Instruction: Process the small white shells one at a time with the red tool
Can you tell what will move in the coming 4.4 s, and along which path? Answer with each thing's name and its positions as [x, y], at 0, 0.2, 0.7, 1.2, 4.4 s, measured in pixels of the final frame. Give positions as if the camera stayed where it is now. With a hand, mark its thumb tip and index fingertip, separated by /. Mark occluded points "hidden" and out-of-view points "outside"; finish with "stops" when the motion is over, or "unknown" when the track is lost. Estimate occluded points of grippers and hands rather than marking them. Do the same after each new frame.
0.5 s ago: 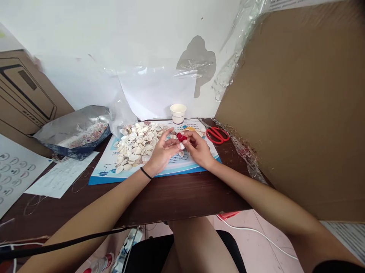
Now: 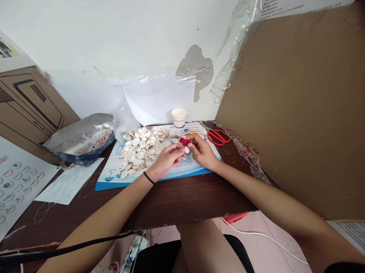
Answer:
small red tool: [185, 142] [184, 141] [183, 144] [187, 139] [221, 126]
small white shell: [186, 150] [186, 149] [177, 143] stops
left hand: [188, 150]/[184, 152] [189, 151]/[185, 154] [180, 145]/[177, 146] [180, 143]/[177, 147] [177, 141]/[177, 145]
right hand: [186, 143]/[185, 142] [188, 142]/[187, 142] [188, 146]/[183, 143] [190, 141]/[185, 139] [210, 132]/[210, 153]

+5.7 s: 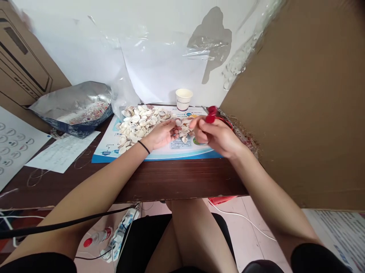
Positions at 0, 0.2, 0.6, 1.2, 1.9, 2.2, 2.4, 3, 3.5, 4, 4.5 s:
small red tool: [211, 116] [203, 118] [190, 124] [191, 124] [192, 124] [190, 126] [196, 121] [187, 129] [194, 123] [192, 125] [190, 126]
small white shell: [179, 123] [178, 124] [181, 125] [180, 125] [180, 124] [181, 125] [181, 126] [178, 126] [183, 128] [185, 132] [185, 129]
left hand: [178, 120]/[177, 125] [179, 121]/[178, 126] [180, 124]/[179, 129] [180, 125]/[179, 127] [181, 124]/[179, 127] [182, 123]/[179, 129] [182, 124]/[178, 130] [183, 126]/[179, 132] [184, 126]/[179, 133] [185, 130]/[181, 135] [184, 128]/[182, 132]
right hand: [202, 148]/[197, 150] [194, 120]/[195, 120] [192, 127]/[188, 125] [193, 127]/[188, 124] [195, 124]/[192, 121] [196, 126]/[190, 124] [199, 122]/[194, 121] [195, 128]/[189, 127] [199, 124]/[195, 126] [198, 126]/[196, 127] [197, 127]/[193, 128]

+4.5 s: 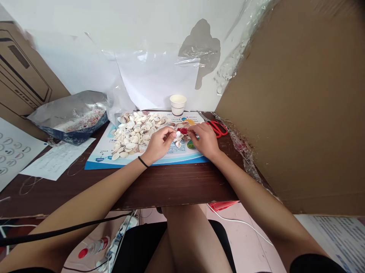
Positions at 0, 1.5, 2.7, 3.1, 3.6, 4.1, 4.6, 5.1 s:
left hand: [176, 133]/[175, 137] [158, 134]/[157, 132] [175, 132]/[177, 127] [175, 131]/[174, 134] [176, 132]/[174, 136] [176, 133]/[175, 136] [175, 134]/[176, 137] [175, 133]/[174, 140]

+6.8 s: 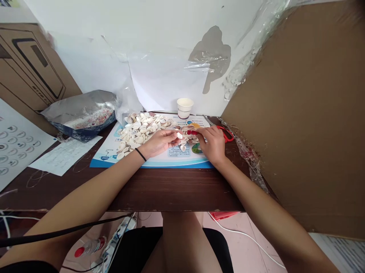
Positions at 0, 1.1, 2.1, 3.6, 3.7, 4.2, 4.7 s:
small red tool: [192, 133] [189, 134] [192, 136] [186, 138] [187, 137] [190, 135] [187, 137]
right hand: [198, 134]/[193, 134] [194, 137]/[190, 137] [197, 137]/[192, 137] [192, 139]/[187, 139] [193, 139]/[188, 138] [195, 137]/[191, 135] [192, 140]/[189, 139]

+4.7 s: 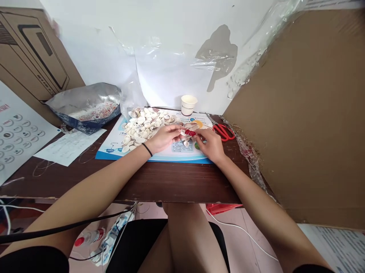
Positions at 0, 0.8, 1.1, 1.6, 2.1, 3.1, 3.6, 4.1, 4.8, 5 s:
right hand: [195, 136]/[192, 134] [197, 134]/[193, 133] [194, 136]/[191, 134] [195, 135]/[191, 132] [197, 134]/[193, 131] [197, 133]/[193, 131] [197, 133]/[194, 130] [198, 131]/[195, 127] [196, 135]/[191, 130] [196, 134]/[191, 129]

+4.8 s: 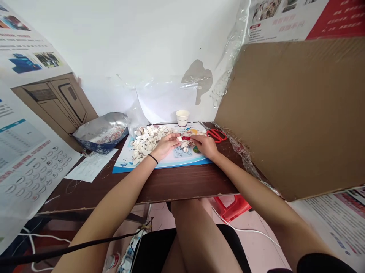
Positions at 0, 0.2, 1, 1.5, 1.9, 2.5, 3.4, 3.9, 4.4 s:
small red tool: [187, 138] [187, 137] [191, 133] [190, 132] [188, 135] [186, 138] [197, 130] [194, 137] [195, 136]
left hand: [181, 141]/[180, 136] [180, 141]/[178, 136] [179, 140]/[178, 136] [176, 138]/[183, 130] [165, 137]/[167, 136] [167, 139]/[168, 139] [188, 140]/[187, 142] [186, 139]/[186, 143] [189, 142]/[188, 142]
right hand: [194, 141]/[189, 138] [193, 140]/[189, 137] [196, 138]/[192, 134] [196, 136]/[192, 133] [194, 139]/[190, 137] [192, 142]/[188, 139] [195, 133]/[196, 138] [188, 141]/[192, 145] [188, 139]/[192, 144]

